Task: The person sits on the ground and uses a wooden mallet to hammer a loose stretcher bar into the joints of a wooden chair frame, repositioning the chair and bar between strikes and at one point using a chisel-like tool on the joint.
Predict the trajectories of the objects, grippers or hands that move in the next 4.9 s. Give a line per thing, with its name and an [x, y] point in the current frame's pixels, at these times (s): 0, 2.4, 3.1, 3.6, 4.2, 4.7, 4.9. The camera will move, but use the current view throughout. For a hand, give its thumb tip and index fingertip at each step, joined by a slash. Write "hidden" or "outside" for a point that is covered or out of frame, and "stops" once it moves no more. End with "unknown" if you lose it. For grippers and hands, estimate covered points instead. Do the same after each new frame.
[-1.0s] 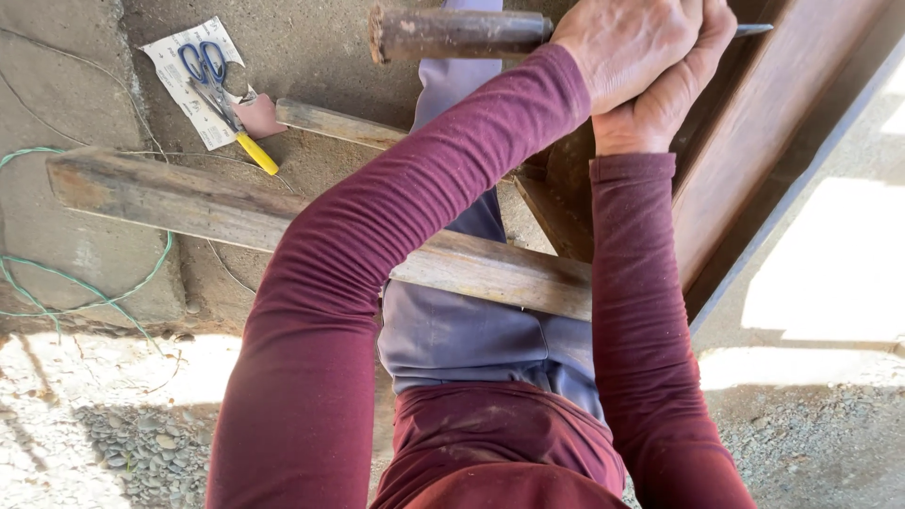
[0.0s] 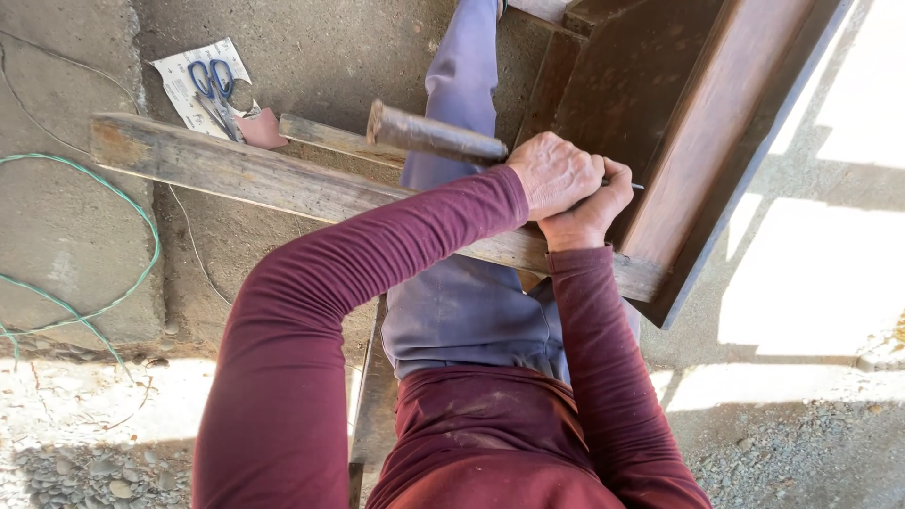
wooden four-legged stool: [636, 120] [608, 125] [610, 118] [622, 111] [632, 91] [683, 26] [698, 47]
large wooden-handled chisel: [502, 151] [513, 38] [307, 216] [216, 182] [188, 157] [155, 114] [155, 87]
left hand: [575, 164]/[570, 162] [608, 42]/[613, 25] [407, 154]/[395, 156] [262, 176]/[221, 153] [208, 129]/[170, 123] [179, 80]/[138, 66] [178, 63]/[130, 58]
right hand: [611, 148]/[591, 151] [691, 230]/[670, 225] [675, 231]/[678, 218] [663, 228]/[673, 216] [657, 255]/[674, 241] [724, 194]/[739, 179] [768, 160]/[774, 152]

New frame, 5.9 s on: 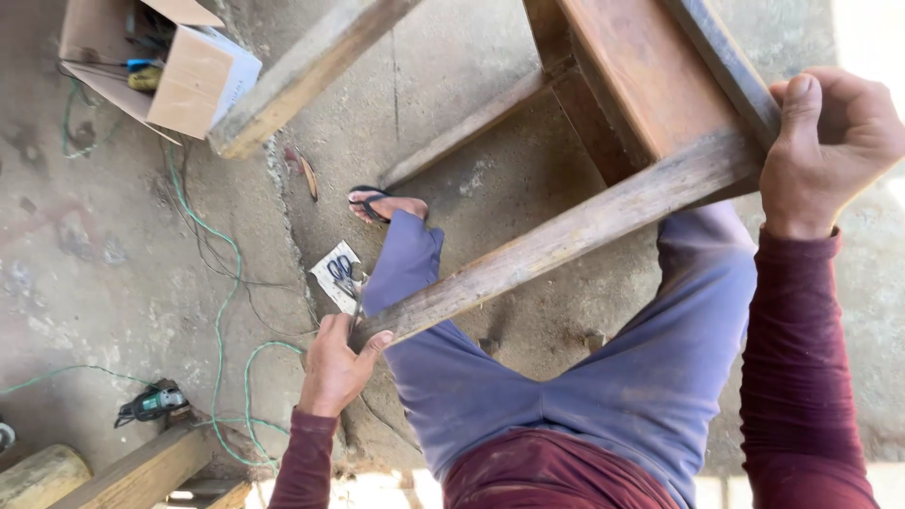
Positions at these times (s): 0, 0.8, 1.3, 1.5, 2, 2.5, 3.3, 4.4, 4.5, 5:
wooden four-legged stool: [580, 99] [545, 107] [541, 105] [533, 72] [453, 37] [465, 61] [493, 43] [493, 75] stops
large wooden-handled chisel: [346, 346] [337, 71] [334, 90] [313, 91] [236, 129] [373, 391] [423, 366] [533, 190] [506, 223] [524, 300]
left hand: [386, 336]/[356, 334] [377, 92]/[341, 52] [369, 107]/[333, 70] [351, 109]/[315, 77] [279, 141]/[236, 119] [392, 350]/[391, 355] [458, 334]/[454, 330] [582, 195]/[553, 190] [591, 217]/[564, 207] [611, 372]/[588, 350]
right hand: [807, 96]/[799, 94] [794, 138]/[791, 138] [820, 147]/[811, 156] [800, 101]/[791, 111] outside [463, 287]/[467, 268] [486, 267]/[488, 258] [628, 288]/[645, 274] [633, 289]/[667, 267] [637, 292]/[611, 300]

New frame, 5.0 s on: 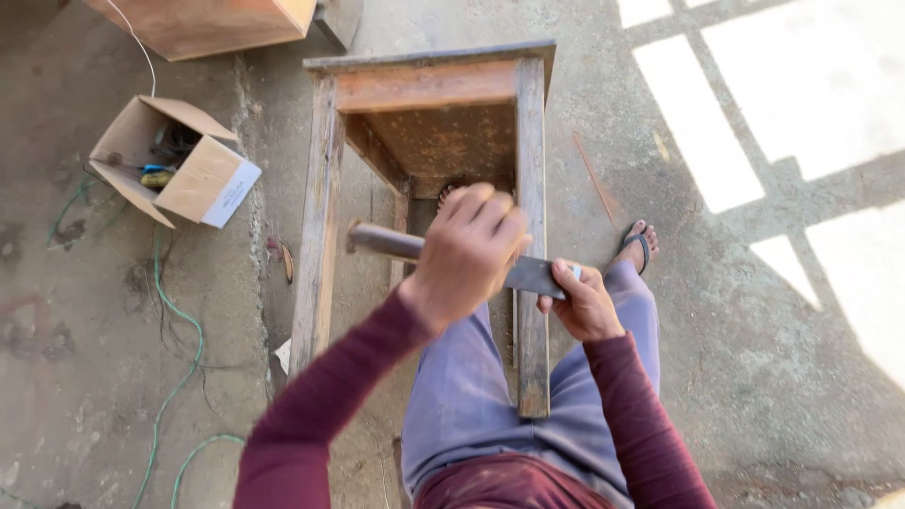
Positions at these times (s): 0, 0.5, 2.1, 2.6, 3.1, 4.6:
large wooden-handled chisel: [467, 262] [477, 185] [577, 52] [568, 92] [566, 86] [570, 252]
left hand: [524, 266]/[504, 252] [540, 193]/[542, 183] [546, 94]/[545, 79] [543, 103]/[537, 101] [547, 118]/[543, 113] [568, 244]/[554, 235]
right hand: [559, 266]/[543, 280] [551, 223]/[543, 214] [548, 16]/[548, 11] unknown

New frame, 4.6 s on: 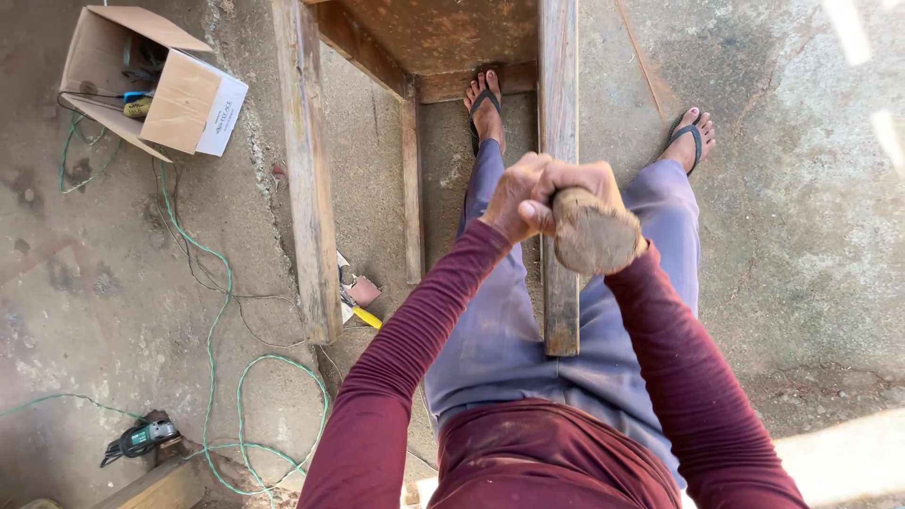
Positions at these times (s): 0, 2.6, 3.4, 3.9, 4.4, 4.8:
large wooden-handled chisel: [577, 215] outside [587, 41] [581, 90] [596, 141] [594, 202]
left hand: [577, 195]/[561, 184] outside [560, 75]/[550, 51] [559, 106]/[553, 95] [565, 138]/[555, 126] [579, 183]/[576, 175]

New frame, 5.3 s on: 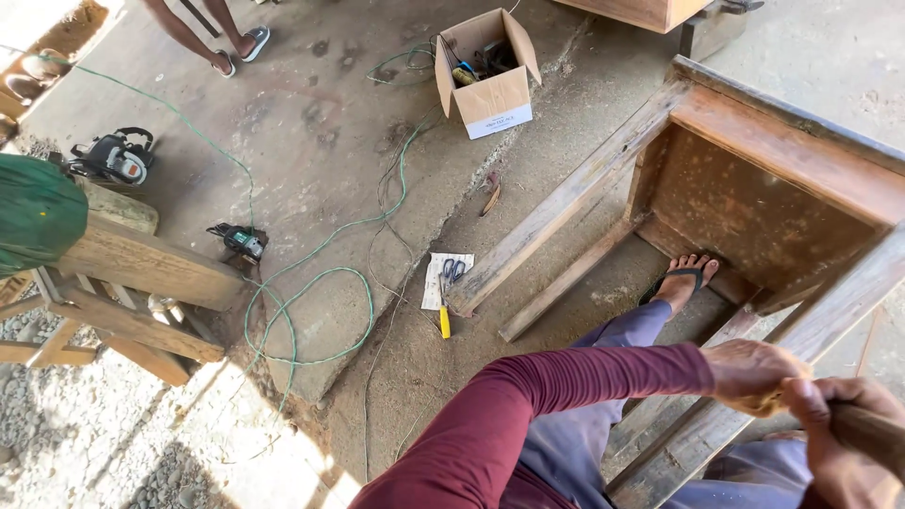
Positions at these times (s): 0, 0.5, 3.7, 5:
large wooden-handled chisel: [841, 421] [859, 415] hidden hidden
left hand: [780, 396]/[787, 397] [812, 396]/[821, 389] [761, 304]/[754, 303] unknown
right hand: [799, 388]/[807, 406] [817, 379]/[827, 403] [884, 285]/[870, 285] unknown

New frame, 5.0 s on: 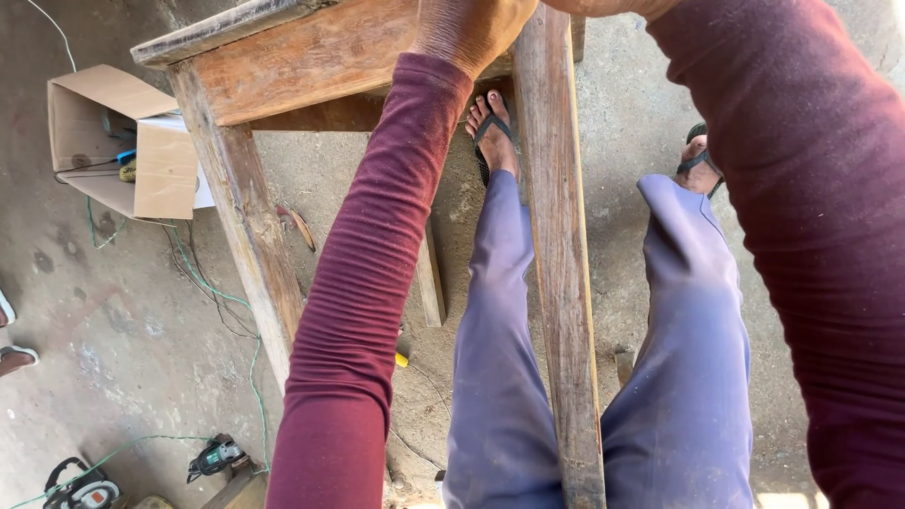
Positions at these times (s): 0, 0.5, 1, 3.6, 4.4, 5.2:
large wooden-handled chisel: hidden hidden outside outside [527, 31] hidden

